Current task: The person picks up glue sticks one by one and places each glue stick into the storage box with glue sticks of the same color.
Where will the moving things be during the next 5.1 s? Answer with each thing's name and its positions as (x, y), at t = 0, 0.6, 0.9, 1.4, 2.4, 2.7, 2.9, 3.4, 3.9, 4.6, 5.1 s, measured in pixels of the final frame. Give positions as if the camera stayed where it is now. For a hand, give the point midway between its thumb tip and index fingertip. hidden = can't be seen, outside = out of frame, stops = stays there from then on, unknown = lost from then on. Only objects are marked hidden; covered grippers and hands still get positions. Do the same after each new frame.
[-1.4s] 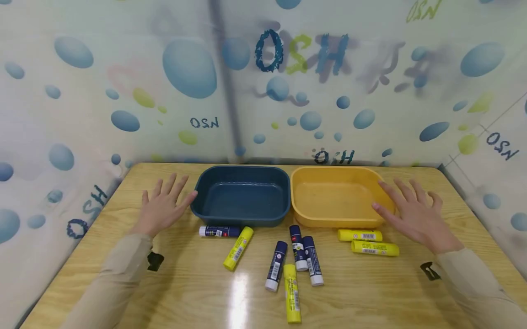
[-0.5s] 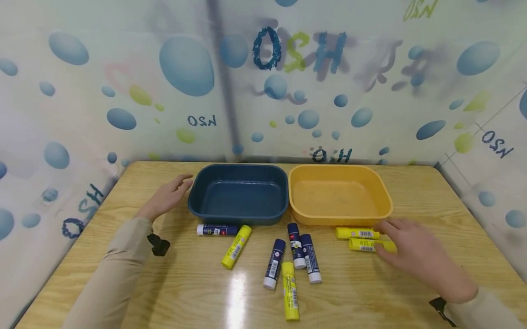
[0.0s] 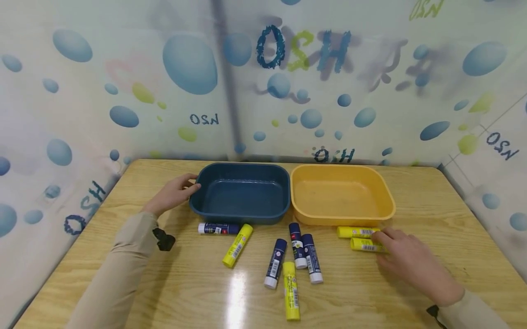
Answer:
yellow glue stick: (368, 245) (361, 248) (350, 249) (324, 245) (279, 228) (247, 215) (233, 205) (226, 197) (218, 208) (220, 198) (220, 198)
right hand: (370, 250) (359, 249) (348, 249) (325, 246) (285, 227) (250, 211) (234, 199) (224, 193) (210, 204) (217, 209) (240, 246)

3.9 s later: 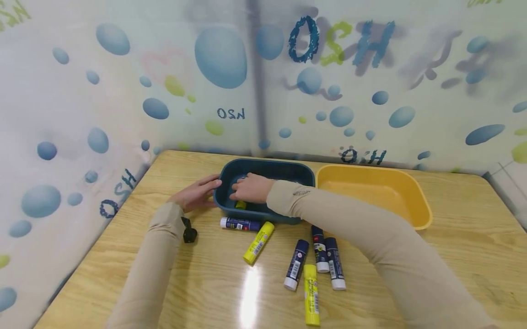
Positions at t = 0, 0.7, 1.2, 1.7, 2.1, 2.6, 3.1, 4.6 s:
yellow glue stick: (241, 204) (246, 194) stops
yellow glue stick: (388, 244) (388, 244) (388, 244) (388, 244) (388, 244) (388, 244) (380, 238) (352, 242)
right hand: (233, 199) (240, 204) (263, 244) (312, 258) (348, 254) (378, 245) (387, 246) (350, 249)

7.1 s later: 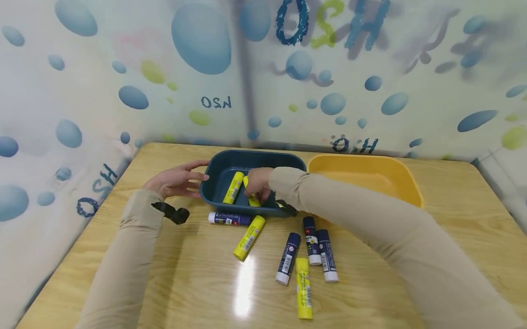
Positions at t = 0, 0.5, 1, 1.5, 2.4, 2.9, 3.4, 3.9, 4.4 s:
yellow glue stick: (250, 192) (254, 196) (266, 194) stops
dark blue glue stick: (327, 255) (327, 255) (327, 255) (327, 255) (327, 255) (327, 255) (327, 255) (330, 254) (330, 244)
right hand: (245, 194) (238, 190) (237, 187) (266, 188) (315, 236) (331, 255) (324, 258) (326, 258) (323, 245)

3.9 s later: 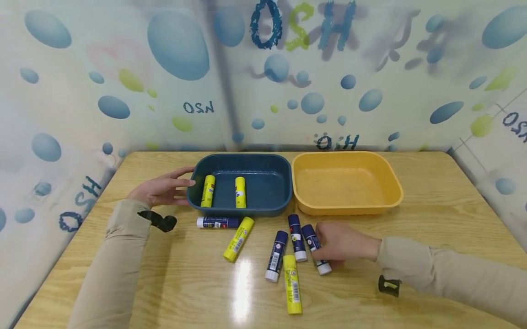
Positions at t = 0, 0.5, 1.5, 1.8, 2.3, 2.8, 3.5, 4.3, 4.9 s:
dark blue glue stick: (316, 249) (316, 239) (313, 188) (312, 174) (307, 171) (305, 183) (304, 188) (309, 187) (309, 187)
right hand: (313, 253) (309, 241) (309, 190) (308, 176) (302, 173) (301, 188) (297, 191) (301, 245) (303, 248)

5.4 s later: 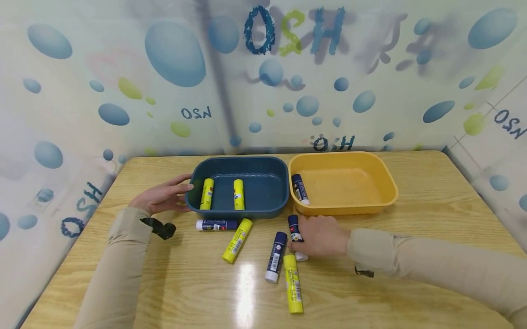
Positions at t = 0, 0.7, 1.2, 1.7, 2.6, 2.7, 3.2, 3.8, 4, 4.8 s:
dark blue glue stick: (296, 237) (298, 238) (298, 238) (299, 238) (306, 208) (308, 206) (317, 190) (323, 176) (320, 176) (310, 177)
right hand: (292, 240) (294, 245) (294, 245) (294, 246) (300, 216) (303, 212) (312, 197) (317, 183) (315, 184) (304, 184)

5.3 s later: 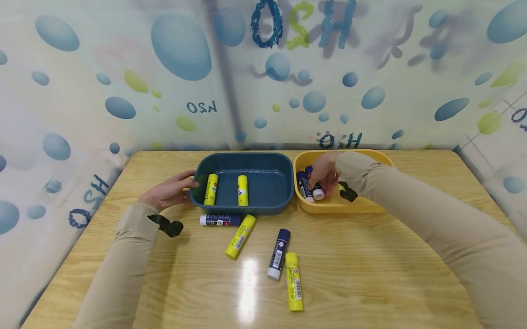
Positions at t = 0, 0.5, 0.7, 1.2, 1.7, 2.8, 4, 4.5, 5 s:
yellow glue stick: (294, 281) (294, 281) (294, 281) (294, 281) (294, 281) (294, 281) (299, 275) (298, 264) (289, 231)
right hand: (309, 190) (309, 183) (312, 179) (322, 170) (317, 175) (302, 260) (283, 265) (284, 253) (277, 220)

